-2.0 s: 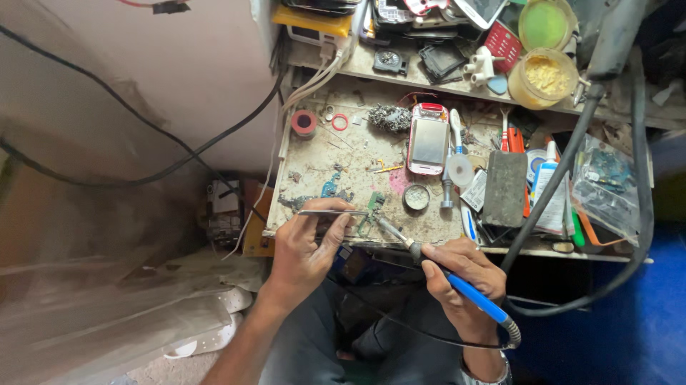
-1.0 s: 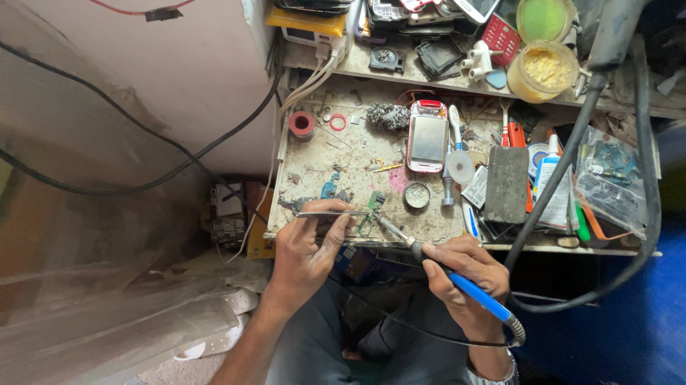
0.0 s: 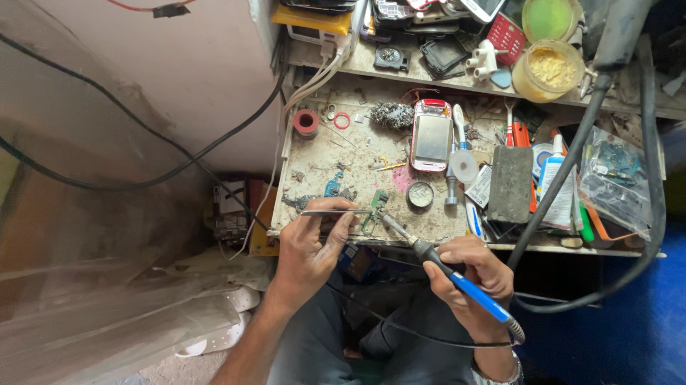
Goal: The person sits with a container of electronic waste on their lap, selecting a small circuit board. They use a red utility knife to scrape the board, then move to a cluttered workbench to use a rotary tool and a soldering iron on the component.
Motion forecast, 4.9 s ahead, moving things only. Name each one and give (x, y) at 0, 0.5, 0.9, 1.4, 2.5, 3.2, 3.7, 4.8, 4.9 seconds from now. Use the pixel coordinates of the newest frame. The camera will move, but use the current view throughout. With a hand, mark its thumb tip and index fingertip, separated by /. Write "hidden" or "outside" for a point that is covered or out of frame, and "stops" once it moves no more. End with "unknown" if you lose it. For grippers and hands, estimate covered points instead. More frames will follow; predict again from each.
blue soldering iron: (450, 274) (451, 269) (451, 267) (451, 268) (452, 265) (452, 265) (452, 266) (461, 263) (464, 261)
right hand: (425, 265)/(448, 256) (428, 261)/(447, 252) (429, 261)/(447, 252) (429, 260)/(446, 251) (431, 257)/(448, 250) (431, 257)/(448, 251) (430, 257)/(448, 250) (440, 255)/(457, 249) (444, 252)/(462, 247)

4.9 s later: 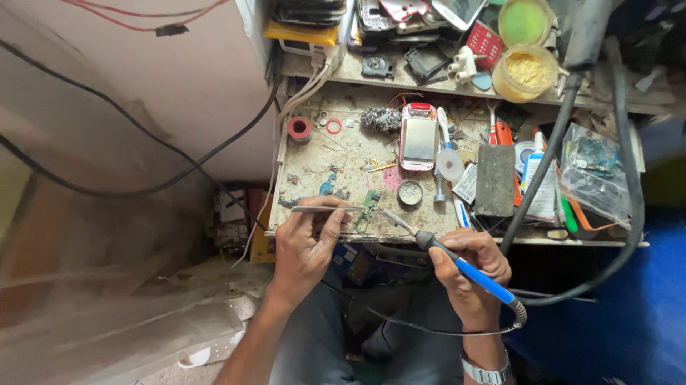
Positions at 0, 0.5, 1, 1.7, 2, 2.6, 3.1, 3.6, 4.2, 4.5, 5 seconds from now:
blue soldering iron: (453, 258) (527, 285) (591, 314) (574, 312) (527, 297) (441, 222) (464, 251) (445, 283) (449, 281) (445, 294) (447, 297)
metal tweezers: (327, 207) (409, 190) (420, 200) (435, 215) (435, 215) (418, 198) (452, 200) stops
small solder wire spool: (449, 164) (449, 164) (456, 172) (387, 150) (350, 160) (318, 212) (338, 221) (348, 225) (344, 225) (340, 231) (344, 235)
left hand: (339, 215)/(338, 204) (415, 208)/(398, 157) (463, 188)/(458, 164) (398, 142)/(383, 141) (359, 161)/(368, 136) (341, 208)/(341, 208) (360, 214)/(359, 206) (361, 217)/(360, 212) (361, 216)/(357, 213) (358, 224)/(355, 218) (363, 227)/(358, 224)
right hand: (433, 250)/(450, 245) (513, 269)/(529, 271) (588, 306)/(591, 310) (567, 300)/(574, 300) (513, 286)/(529, 283) (425, 218)/(428, 208) (440, 234)/(457, 216) (432, 275)/(438, 254) (435, 271)/(438, 254) (432, 284)/(435, 266) (432, 286)/(438, 270)

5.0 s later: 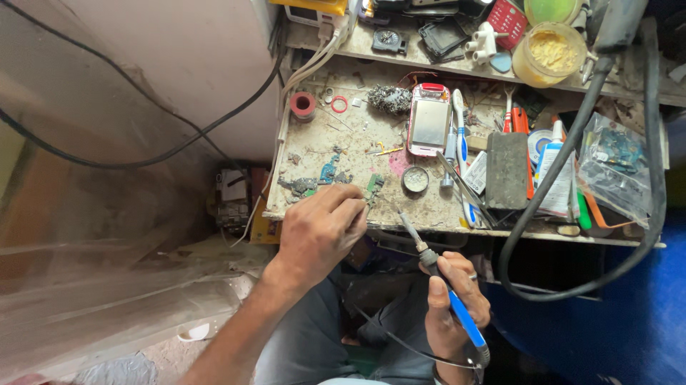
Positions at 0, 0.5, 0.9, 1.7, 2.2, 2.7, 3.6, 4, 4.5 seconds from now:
blue soldering iron: (446, 288) (465, 294) (477, 295) (465, 281) (444, 271) (435, 265) (430, 273) stops
right hand: (432, 275)/(439, 259) (452, 285)/(458, 264) (477, 286)/(471, 263) (454, 268)/(461, 258) (429, 256)/(434, 247) (419, 250)/(426, 242) (412, 257)/(420, 250) stops

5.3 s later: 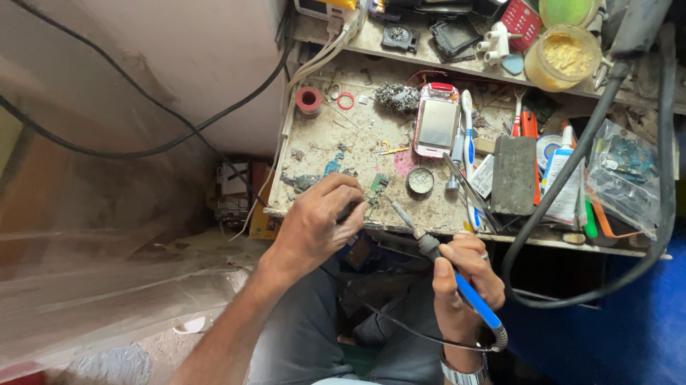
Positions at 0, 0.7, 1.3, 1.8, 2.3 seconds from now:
right hand: (436, 258)/(445, 246) (421, 256)/(430, 246) (421, 254)/(429, 247) (430, 256)/(437, 246) (433, 260)/(441, 251)

